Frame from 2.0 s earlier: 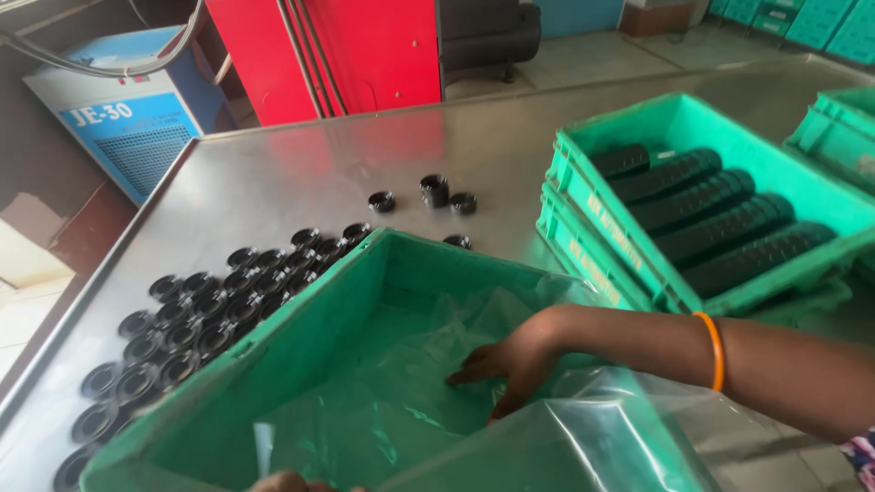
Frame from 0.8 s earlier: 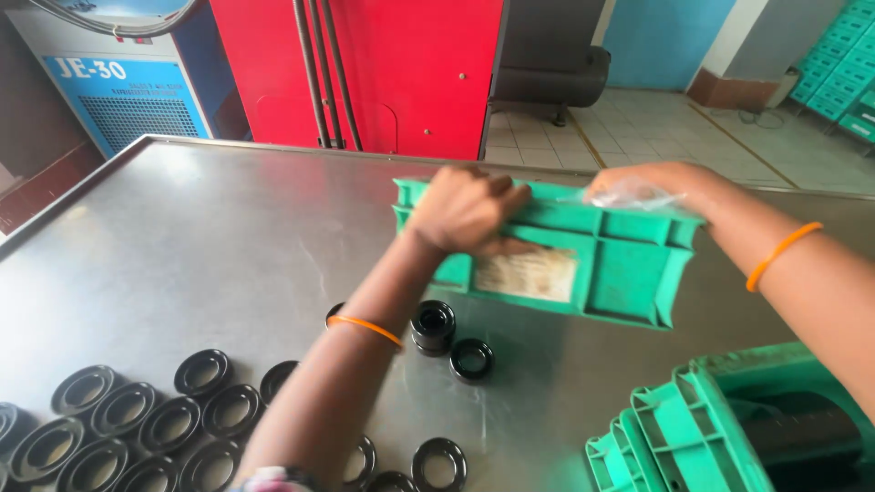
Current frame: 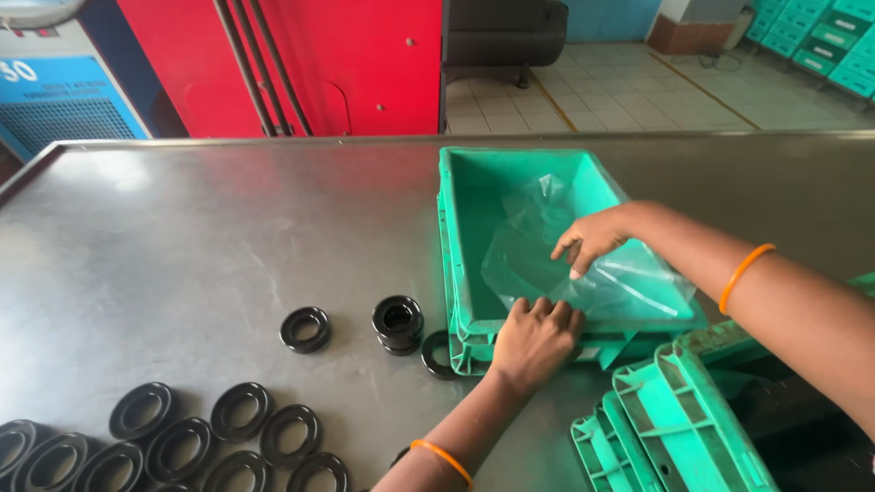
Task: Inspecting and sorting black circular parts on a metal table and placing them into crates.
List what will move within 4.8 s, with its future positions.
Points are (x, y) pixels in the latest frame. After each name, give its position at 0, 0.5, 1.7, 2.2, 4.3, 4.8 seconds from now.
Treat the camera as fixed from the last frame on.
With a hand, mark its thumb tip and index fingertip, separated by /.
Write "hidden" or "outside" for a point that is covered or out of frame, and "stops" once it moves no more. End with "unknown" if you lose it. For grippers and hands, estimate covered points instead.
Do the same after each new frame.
green plastic crate with liner: (561, 260) (566, 274) (557, 264) (599, 259) (527, 224) (527, 224)
clear plastic liner: (574, 260) (603, 267) (550, 256) (584, 248) (532, 233) (532, 233)
left hand: (572, 345)/(568, 328) (582, 328)/(578, 307) (556, 322)/(545, 279) (537, 305)/(533, 266) unknown
right hand: (576, 281)/(556, 259) (603, 256)/(590, 238) (624, 243)/(605, 218) (593, 309)/(583, 300) outside outside

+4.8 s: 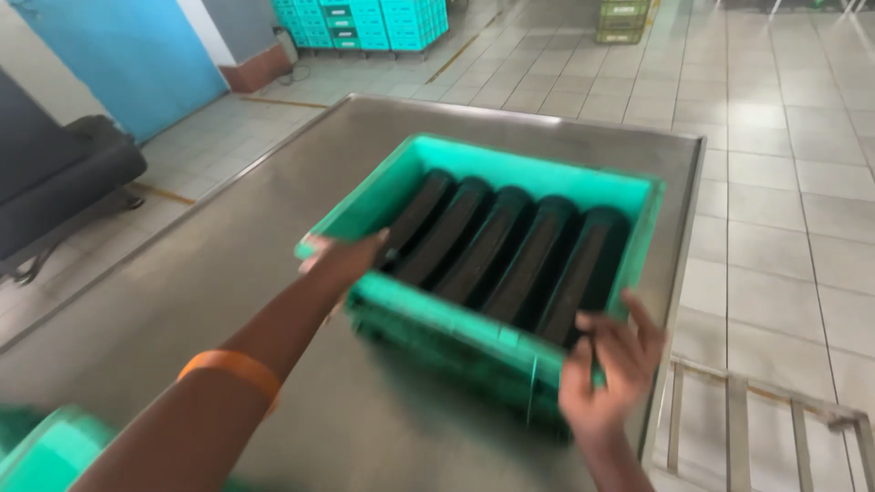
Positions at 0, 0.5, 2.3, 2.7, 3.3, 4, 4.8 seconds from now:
stacked green crates of black rings: (485, 273) (492, 228) (539, 178) hidden hidden hidden hidden
left hand: (390, 238)/(307, 247) (439, 275)/(386, 250) (428, 189)/(370, 143) outside outside outside unknown
right hand: (592, 342)/(589, 354) (665, 203)/(658, 212) (598, 199)/(597, 196) unknown

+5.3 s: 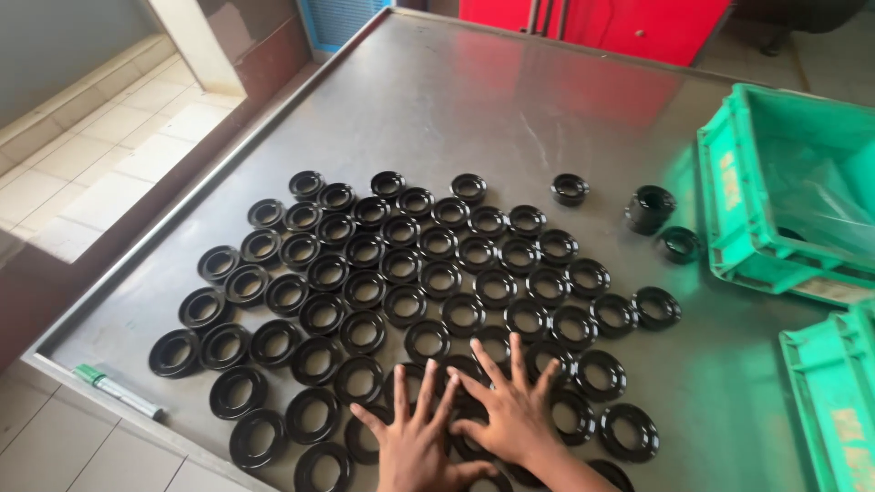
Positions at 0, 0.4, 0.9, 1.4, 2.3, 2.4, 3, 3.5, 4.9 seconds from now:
batch of black rings: (403, 321) (380, 308) (413, 325) stops
black ring: hidden (639, 423) outside outside outside outside outside outside outside
black ring: hidden hidden (611, 469) (571, 463) (571, 463) (571, 463) (571, 463) (575, 473) outside
black ring: hidden hidden (538, 444) outside stops
left hand: (494, 469)/(452, 375) (486, 458)/(458, 377) outside/(646, 466) outside outside outside (591, 484)/outside outside/(578, 485) outside
right hand: (454, 434)/(453, 370) (537, 410)/(535, 384) outside/(707, 484) outside outside outside outside outside outside

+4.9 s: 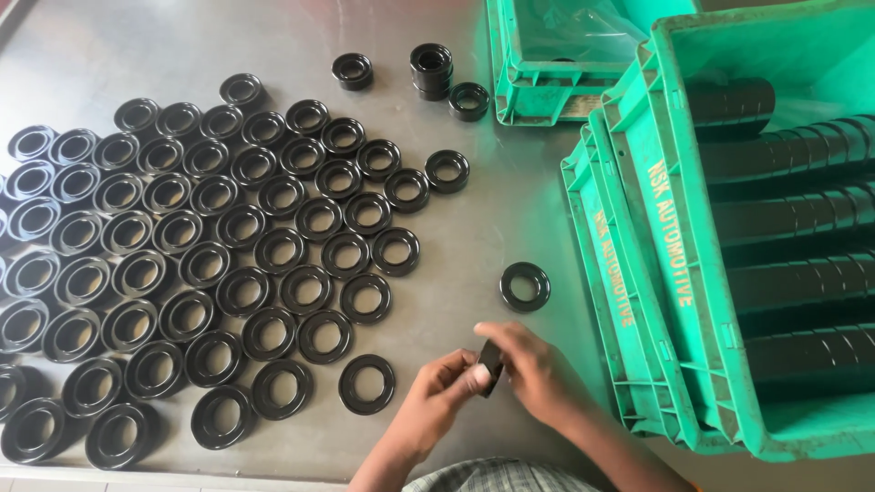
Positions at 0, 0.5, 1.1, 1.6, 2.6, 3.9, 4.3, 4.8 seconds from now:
black ring: (488, 366) (454, 358) (489, 371) (522, 315) stops
black ring: (366, 384) (366, 384) (371, 376) (458, 355) (483, 366) (506, 279) (523, 263) (532, 264)
black ring: (395, 251) (395, 251) (395, 251) (395, 251) (395, 251) (395, 251) (421, 253) (469, 337)
left hand: (486, 379)/(486, 378) (413, 341)/(452, 332) (429, 371)/(414, 364) (464, 385)/(451, 370) (487, 392)/(495, 390) (445, 285)/(443, 278) (424, 277)/(421, 263) (481, 361)/(485, 353)
right hand: (495, 359)/(481, 343) (481, 384)/(462, 363) (480, 414)/(489, 386) (500, 346)/(496, 313) (486, 371)/(469, 350) (490, 324)/(501, 317) (504, 285)/(524, 276) (484, 326)/(468, 305)

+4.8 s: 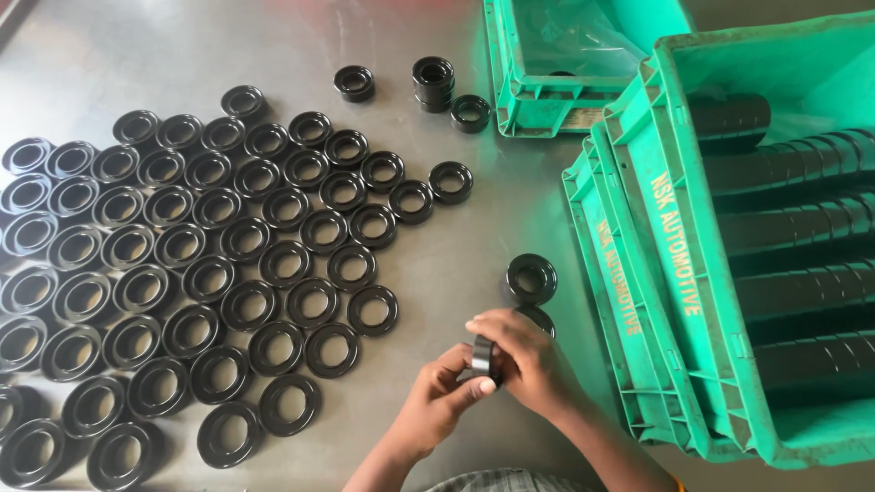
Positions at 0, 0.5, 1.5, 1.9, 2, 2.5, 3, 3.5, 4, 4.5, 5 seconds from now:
black ring: (484, 358) (504, 373) (497, 360) (542, 329) (547, 329) (550, 342) stops
black ring: (372, 310) (372, 310) (372, 310) (392, 309) (426, 321) (476, 363) (481, 382) (458, 380) (443, 355) (492, 326) (492, 326)
black ring: (332, 350) (332, 350) (332, 350) (332, 350) (332, 350) (332, 350) (332, 350) (332, 350) (337, 348) (434, 364) (451, 393)
left hand: (489, 380)/(492, 371) (500, 386)/(503, 384) (447, 338)/(479, 355) (404, 335)/(390, 313) (422, 344)/(411, 327) (484, 396)/(484, 386) (481, 392)/(487, 387) (403, 349)/(452, 341) (402, 355)/(382, 332) (437, 381)/(430, 370) (468, 404)/(470, 395)
right hand: (491, 343)/(474, 323) (499, 376)/(484, 343) (494, 414)/(482, 392) (521, 357)/(529, 347) (516, 356)/(523, 344) (492, 362)/(468, 333) (480, 381)/(458, 356) (463, 403)/(455, 385) (442, 389)/(442, 382) (447, 346)/(448, 312) (475, 370)/(453, 335)

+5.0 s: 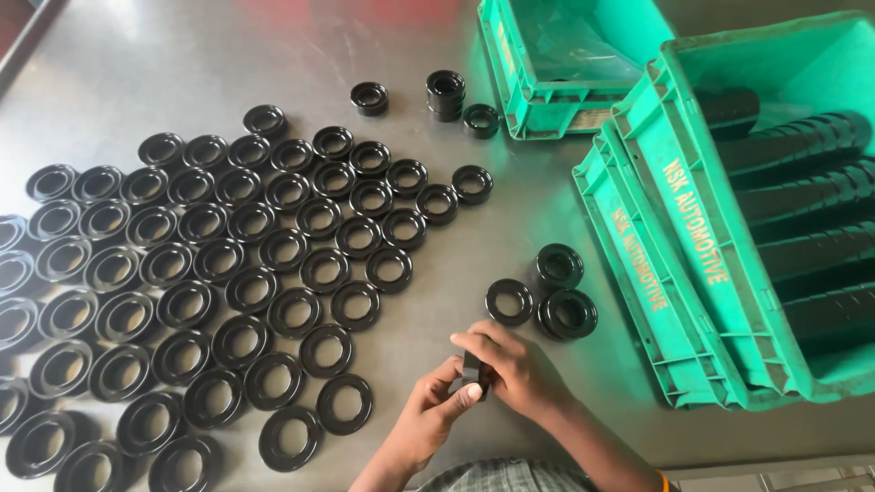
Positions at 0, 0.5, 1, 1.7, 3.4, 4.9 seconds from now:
black ring: (567, 313) (567, 313) (567, 313) (588, 309) hidden hidden
black ring: (472, 373) (481, 355) (478, 365) (526, 297) hidden hidden
left hand: (482, 392)/(483, 385) (471, 362)/(489, 364) (439, 328)/(476, 329) (537, 331)/(535, 287) (760, 114)/(759, 116) (501, 323)/(500, 299)
right hand: (485, 362)/(463, 329) (484, 367)/(474, 353) (484, 401)/(479, 341) (545, 332)/(557, 289) outside (819, 144)/(820, 82)

